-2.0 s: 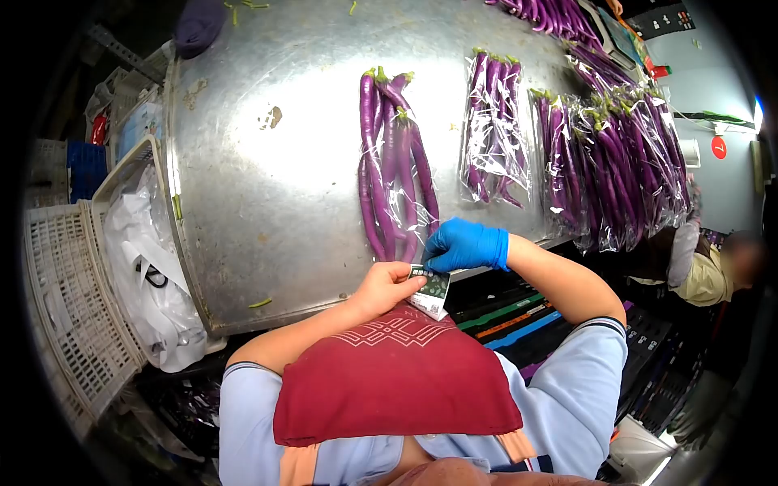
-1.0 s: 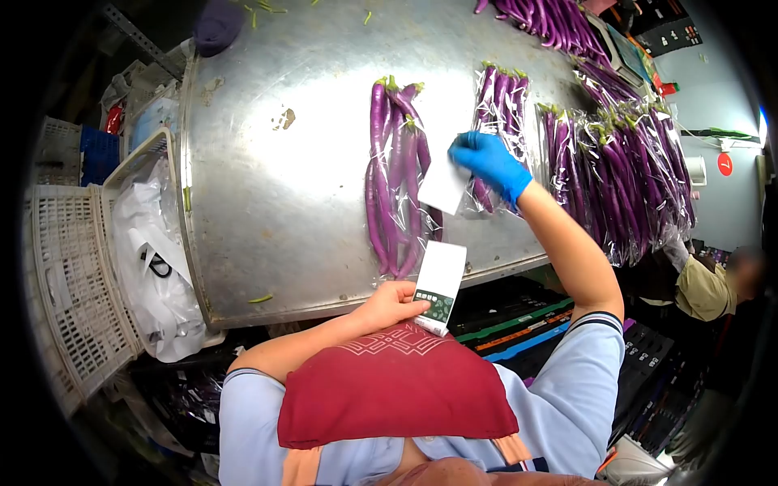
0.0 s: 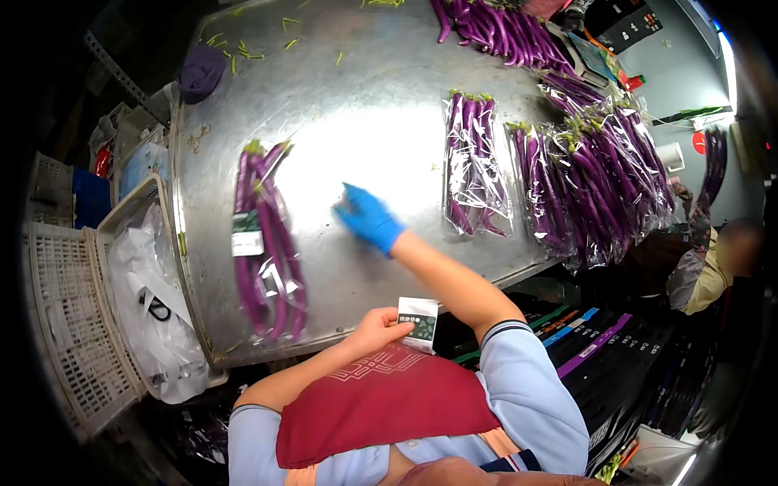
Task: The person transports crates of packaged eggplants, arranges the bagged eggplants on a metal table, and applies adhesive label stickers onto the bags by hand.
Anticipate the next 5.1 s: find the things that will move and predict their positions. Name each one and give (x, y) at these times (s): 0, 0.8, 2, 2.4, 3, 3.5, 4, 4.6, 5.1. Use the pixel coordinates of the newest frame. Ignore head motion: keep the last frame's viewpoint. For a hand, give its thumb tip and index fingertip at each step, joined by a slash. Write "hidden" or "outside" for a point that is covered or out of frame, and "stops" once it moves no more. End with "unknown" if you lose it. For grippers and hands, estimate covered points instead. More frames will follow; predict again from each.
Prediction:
strip of label stickers: (417, 324) (442, 332) (440, 345) (439, 338) (435, 326) (430, 341) (422, 348) (409, 350) (423, 349)
bag of eggplants: (269, 241) (206, 269) stops
bag of eggplants: (475, 164) (475, 164) (475, 164) (475, 164) (475, 164) (475, 164) (388, 221) (256, 243) (258, 238)
green and white label sticker: (247, 233) (184, 263) stops
green and white label sticker: hidden hidden hidden hidden (442, 305) (407, 138) (383, 205) (241, 227) (242, 224)
left hand: (410, 325)/(415, 323) (433, 325)/(440, 320) (436, 340)/(440, 336) (435, 331)/(437, 328) (431, 326)/(435, 322) (420, 350)/(424, 344) (413, 353)/(422, 347) (402, 350)/(405, 346) (417, 349)/(425, 346)
right hand: (338, 212)/(346, 184) (442, 310)/(440, 303) (445, 327)/(447, 320) (445, 318)/(444, 313) (445, 297)/(444, 297) (422, 130)/(427, 124) (404, 230)/(410, 201) (272, 272)/(268, 231) (563, 202)/(580, 176)

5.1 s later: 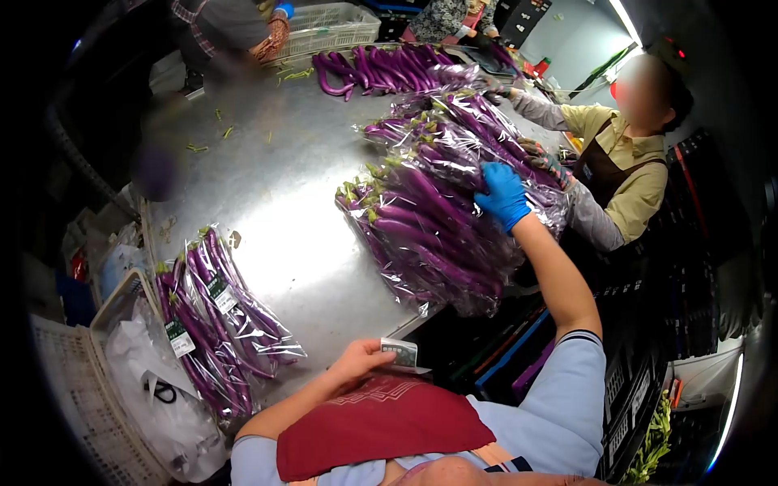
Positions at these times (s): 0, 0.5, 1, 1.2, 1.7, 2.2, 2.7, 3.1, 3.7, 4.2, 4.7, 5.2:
strip of label stickers: (399, 354) (402, 369) (392, 375) (384, 372) (415, 368) (408, 377) (405, 372) (402, 364) (390, 366) (391, 368) (389, 375) (389, 379)
bag of eggplants: (456, 170) (319, 209) (304, 278) (304, 278) (304, 278) (304, 278) (304, 278) (304, 278) (304, 278) (306, 279) (301, 287) (247, 313)
green and white label sticker: hidden hidden hidden hidden hidden hidden hidden (407, 336) (274, 237) (301, 267) (288, 276) (231, 282)
left hand: (393, 354)/(400, 351) (394, 368)/(405, 358) (382, 373)/(393, 364) (378, 368)/(388, 355) (400, 382)/(411, 376) (402, 369)/(406, 368) (396, 363)/(401, 363) (394, 368)/(398, 370) (384, 370)/(388, 372) (383, 373)/(386, 374) (383, 382)/(388, 383) (386, 388)/(387, 390)
right hand: (478, 193)/(484, 165) (322, 227)/(318, 184) (305, 252)/(306, 239) (343, 244)/(352, 233) (406, 345)/(406, 343) (402, 368)/(408, 361) (398, 357)/(401, 352) (407, 328)/(406, 325) (281, 243)/(276, 241) (323, 305)/(328, 286) (302, 306)/(307, 297) (256, 319)/(256, 305)

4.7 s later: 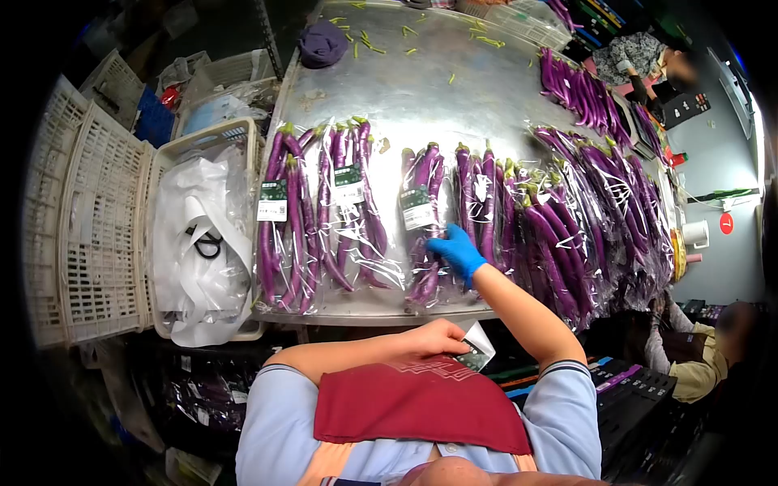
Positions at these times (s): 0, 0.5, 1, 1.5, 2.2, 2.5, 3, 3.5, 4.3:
strip of label stickers: (475, 347) (472, 351) (481, 341) (510, 327) (479, 352) (479, 343) (480, 331) (476, 334) (470, 337)
bag of eggplants: (424, 225) (379, 218) (322, 217) stops
bag of eggplants: (478, 207) (478, 207) (453, 218) (420, 224) stops
green and white label sticker: (417, 208) (381, 181) (328, 194) stops
green and white label sticker: hidden hidden hidden hidden hidden hidden (483, 306) (471, 165) (417, 202)
left hand: (468, 351)/(468, 354) (466, 358)/(461, 360) (477, 336)/(483, 335) (496, 332)/(502, 331) (478, 338)/(483, 339) (476, 333)/(478, 337) (473, 326)/(476, 328) (469, 334)/(472, 337) (466, 336)/(468, 338)
right hand: (429, 242)/(433, 237) (422, 230)/(420, 217) (453, 237)/(469, 207) (515, 304)/(513, 301) (489, 335)/(492, 332) (489, 322)/(491, 317) (490, 303)/(488, 299) (490, 154)/(489, 154) (405, 239)/(430, 206)

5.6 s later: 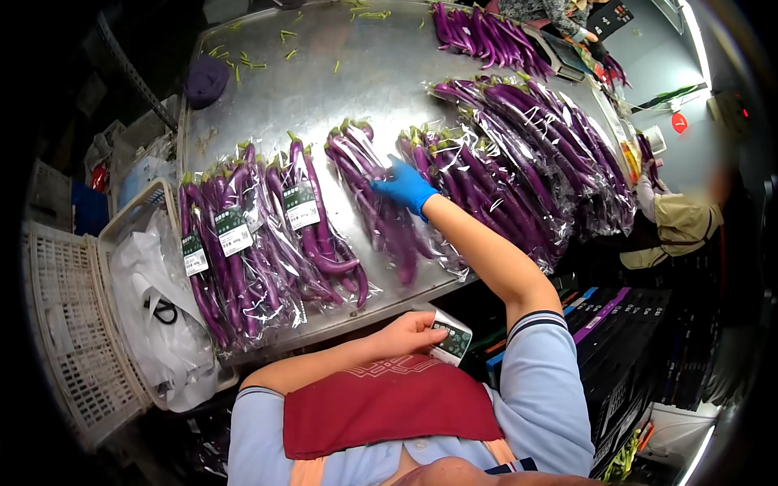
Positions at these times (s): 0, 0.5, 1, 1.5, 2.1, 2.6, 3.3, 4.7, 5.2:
strip of label stickers: (450, 338) (463, 320) (444, 344) (440, 304) (429, 318) (439, 316) (437, 310) (442, 325) (434, 326)
bag of eggplants: (379, 198) (373, 208) (373, 208) (373, 208) (373, 208) (374, 209) (366, 212) (289, 221) (289, 221)
bag of eggplants: hidden hidden hidden hidden hidden hidden hidden (460, 204) (443, 190)
green and white label sticker: hidden hidden hidden (451, 247) (370, 199) (371, 200) (354, 201) (277, 202) (277, 202)
left hand: (445, 334)/(457, 330) (446, 340)/(455, 335) (442, 331)/(444, 334) (430, 324)/(432, 327) (426, 316)/(432, 315) (435, 316)/(440, 317) (432, 306)/(434, 309) (435, 324)/(442, 323) (428, 325)/(437, 322)
right hand: (371, 183)/(386, 152) (464, 286)/(460, 283) (446, 327)/(448, 323) (455, 225)/(451, 223) (386, 218)/(378, 209) (380, 164)/(390, 178) (382, 186)/(388, 181) (470, 231)/(485, 206) (442, 188)/(452, 182)

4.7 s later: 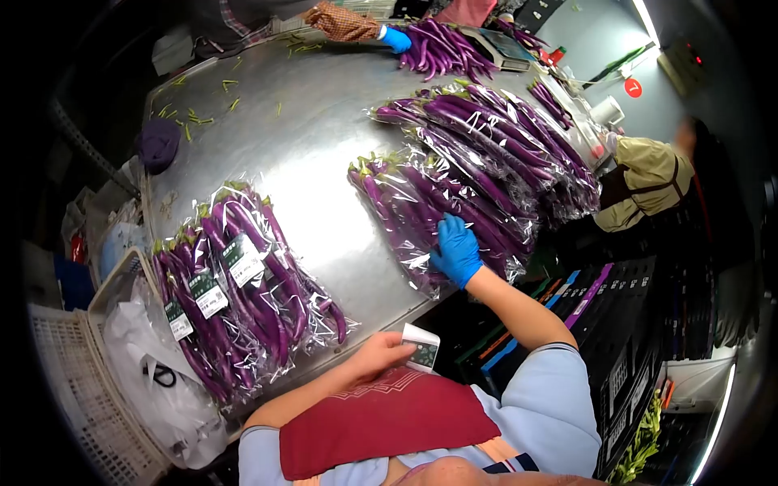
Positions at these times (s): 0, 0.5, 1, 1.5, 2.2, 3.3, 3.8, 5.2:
strip of label stickers: (421, 347) (412, 350) (413, 346) (411, 346) (415, 349) (409, 315) (412, 324) (410, 355)
bag of eggplants: (419, 225) (397, 217) (329, 240) stops
green and white label sticker: hidden hidden hidden hidden hidden (406, 275) (302, 180) (188, 290)
left hand: (413, 348)/(420, 346) (405, 351)/(415, 346) (401, 341)/(410, 333) (407, 339)/(413, 339) (409, 344)/(410, 351) (405, 324)/(409, 326) (406, 327)/(412, 322) (404, 358)/(409, 358)
right hand: (432, 251)/(442, 223) (393, 217)/(402, 208) (393, 330)/(398, 323) (408, 289)/(405, 278) (410, 327)/(409, 323) (403, 263)/(399, 264) (318, 194)/(318, 191) (327, 251)/(338, 219)

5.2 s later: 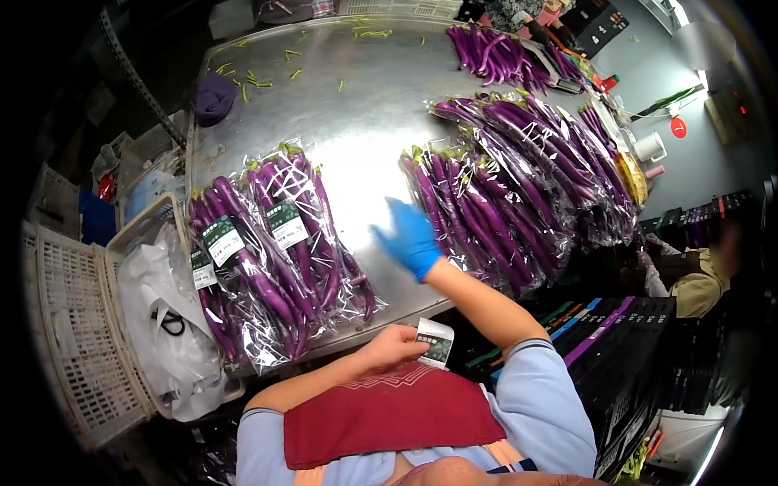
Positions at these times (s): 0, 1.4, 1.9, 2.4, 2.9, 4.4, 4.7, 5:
strip of label stickers: (434, 344) (475, 320) (450, 337) (450, 340) (454, 334) (465, 346) (460, 341) (478, 332)
bag of eggplants: hidden hidden hidden hidden hidden (425, 182) (417, 212) (417, 212)
green and white label sticker: hidden hidden hidden (444, 318) (419, 158) (354, 192) stops
left hand: (427, 345)/(432, 346) (458, 333)/(464, 330) (444, 326)/(447, 327) (443, 330)/(445, 331) (445, 334)/(447, 332) (457, 343)/(464, 339) (450, 323)/(459, 320) (458, 346)/(463, 345)
right hand: (374, 226)/(390, 197) (476, 293)/(475, 289) (450, 330)/(453, 322) (453, 317)/(453, 311) (438, 145)/(440, 146) (426, 212)/(424, 187) (436, 292)/(425, 282) (482, 298)/(477, 293)

